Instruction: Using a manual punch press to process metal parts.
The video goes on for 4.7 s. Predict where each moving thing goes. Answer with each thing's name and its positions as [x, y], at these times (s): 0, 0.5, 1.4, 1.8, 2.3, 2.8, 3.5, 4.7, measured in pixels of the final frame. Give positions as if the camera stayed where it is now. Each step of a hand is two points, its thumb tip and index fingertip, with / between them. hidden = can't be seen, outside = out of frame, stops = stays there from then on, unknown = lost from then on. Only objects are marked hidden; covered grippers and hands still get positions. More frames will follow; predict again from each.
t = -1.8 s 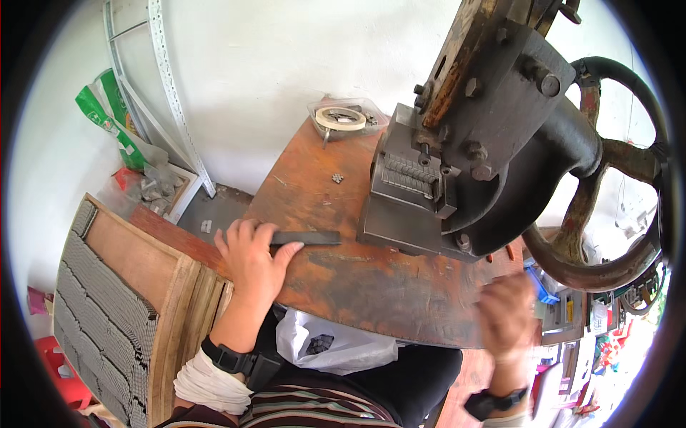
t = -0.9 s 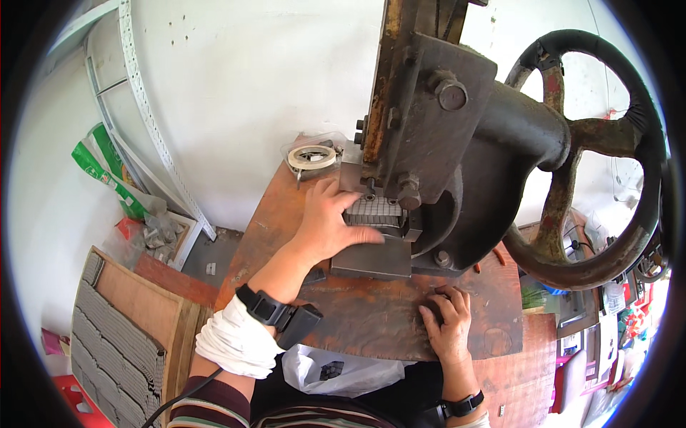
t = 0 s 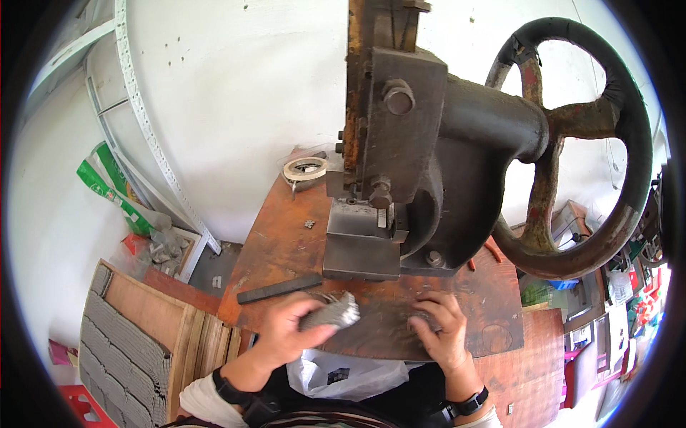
stack of ribbed metal strips: [330, 314] [354, 326] [358, 321] [363, 315] [339, 376] hidden hidden hidden
stack of ribbed metal strips: hidden hidden hidden hidden hidden hidden [106, 279] [368, 327]
left hand: [334, 330]/[326, 311] [358, 341]/[353, 317] [352, 335]/[350, 313] [374, 327]/[362, 308] [340, 379]/[336, 376] [275, 368]/[273, 353] [116, 288]/[109, 284] [356, 332]/[352, 320]
right hand: [410, 322]/[417, 306] [367, 337]/[359, 308] [384, 334]/[385, 306] [394, 324]/[403, 306] [389, 323]/[395, 312] [405, 324]/[406, 317] [399, 316]/[401, 309] [369, 332]/[375, 303]

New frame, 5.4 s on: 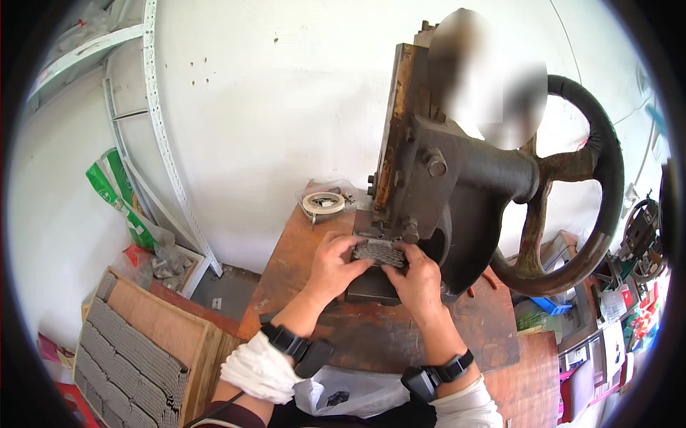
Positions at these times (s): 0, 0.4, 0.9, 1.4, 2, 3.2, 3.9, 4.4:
dark flat metal bar: [268, 318] [268, 318] [307, 312] [366, 253] [378, 245] stops
stack of ribbed metal strips: [378, 253] [380, 241] [382, 240] stops
left hand: [370, 262]/[363, 241] [373, 243]/[368, 221] [303, 324]/[296, 307] [365, 260]/[342, 249] [372, 245]/[352, 231] [371, 247]/[353, 235] [375, 245]/[355, 232] [375, 247]/[359, 238]
right hand: [388, 265]/[398, 248] [406, 256]/[405, 248] [416, 298]/[418, 294] [416, 314]/[423, 303] [413, 316]/[418, 306] [414, 317]/[416, 312] [610, 266]/[614, 252] [602, 257]/[605, 246]

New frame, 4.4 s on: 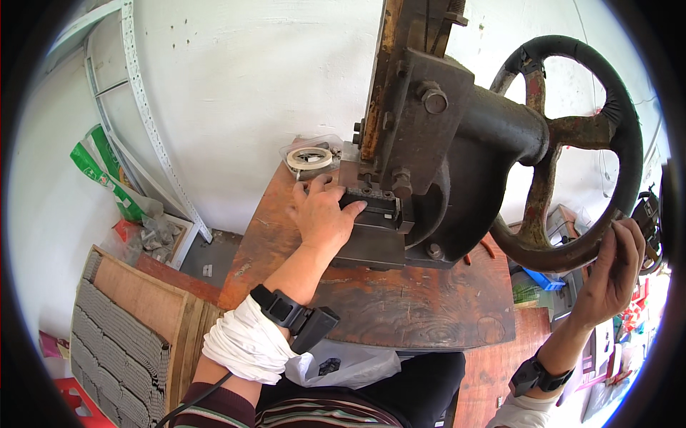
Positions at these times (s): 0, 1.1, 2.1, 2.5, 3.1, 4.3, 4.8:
dark flat metal bar: [360, 202] [349, 205] [353, 205] [353, 205] [351, 208] [349, 205] [336, 203]
left hand: [361, 207]/[344, 197] [338, 190]/[335, 185] [345, 191]/[338, 193] [346, 193]/[340, 193] [346, 193]/[339, 194] [344, 192]/[339, 188] [276, 181]/[284, 178]
right hand: [611, 237]/[615, 225] [349, 243]/[374, 193] [347, 239]/[375, 194] [347, 238]/[374, 194] [345, 239]/[370, 194] [352, 229]/[371, 195] [353, 228]/[370, 195]

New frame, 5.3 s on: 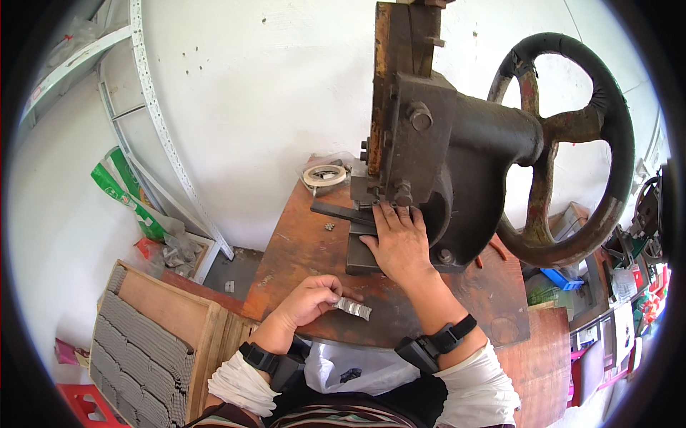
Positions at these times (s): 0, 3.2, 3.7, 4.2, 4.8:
dark flat metal bar: [345, 213] [358, 215] [356, 215] [291, 279] [295, 284]
stack of ribbed metal strips: hidden [386, 200] [383, 203] [373, 208] [387, 216]
left hand: [332, 294]/[339, 296] [374, 214]/[317, 185] [369, 217]/[328, 186] [305, 283]/[286, 269] [385, 226]/[370, 210]

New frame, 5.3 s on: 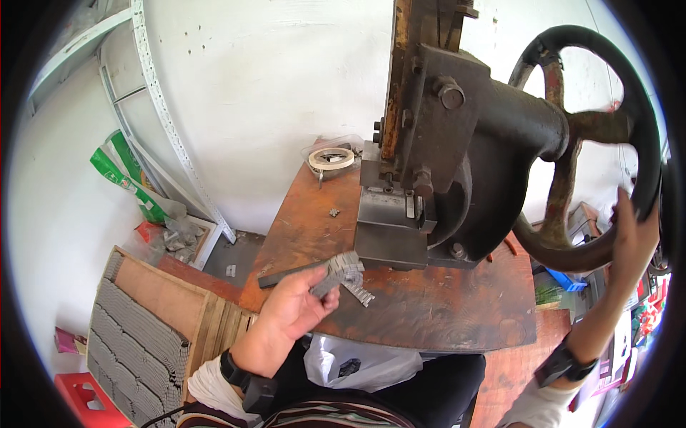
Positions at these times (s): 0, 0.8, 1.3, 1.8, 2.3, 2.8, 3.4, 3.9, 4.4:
stack of ribbed metal strips: [337, 272] [340, 361] hidden hidden hidden hidden hidden hidden hidden
single ribbed metal strip: [359, 292] [359, 292] [371, 298] [394, 308] [393, 309] [396, 312] [393, 311] [386, 311] [387, 310]
red-handled cutting pliers: [501, 249] [501, 249] [501, 249] [501, 248] [506, 295] [427, 311] [426, 311] [446, 302] [460, 299]
left hand: [319, 265]/[332, 268] [352, 377]/[347, 358] [359, 302]/[361, 285] [389, 314]/[387, 305] [396, 310]/[394, 307] [393, 317]/[390, 310] stops
right hand: [622, 195]/[643, 174] [547, 281]/[554, 259] [371, 301]/[377, 289] [485, 250]/[498, 224] [501, 301]/[502, 288] [439, 308]/[434, 287] [434, 309]/[435, 294] [444, 308]/[453, 278] [400, 311]/[401, 305]

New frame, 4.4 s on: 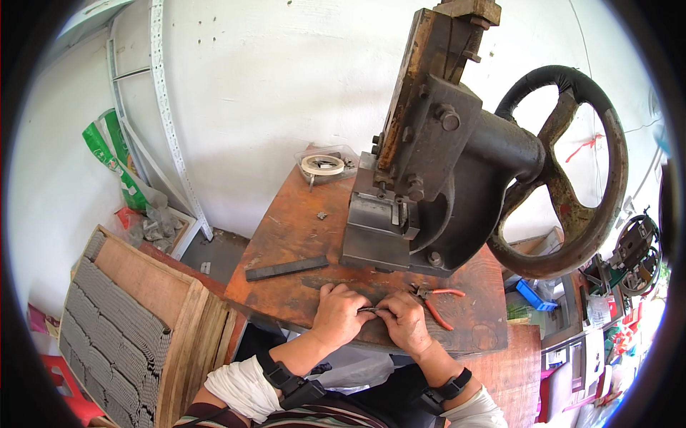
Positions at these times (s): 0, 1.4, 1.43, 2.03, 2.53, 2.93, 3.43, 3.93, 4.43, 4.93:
single ribbed metal strip: [369, 309] [364, 314] [364, 318] [363, 355] [356, 348] [356, 351] [365, 346] [386, 309] [373, 301] [373, 306]
left hand: [372, 316]/[366, 309] [369, 320]/[371, 314] [371, 324]/[372, 318] [363, 357]/[363, 357] [366, 350]/[368, 348] [364, 352]/[364, 348] [374, 350]/[372, 344] [377, 316]/[375, 306] [313, 265]/[307, 258] [99, 249]/[97, 246]
right hand: [378, 313]/[380, 307] [380, 317]/[383, 305] [381, 320]/[384, 309] [372, 356]/[368, 358] [377, 351]/[372, 355] [379, 354]/[375, 359] [394, 350]/[389, 353] [396, 318]/[397, 309] [384, 307]/[385, 300] [386, 304]/[384, 296]

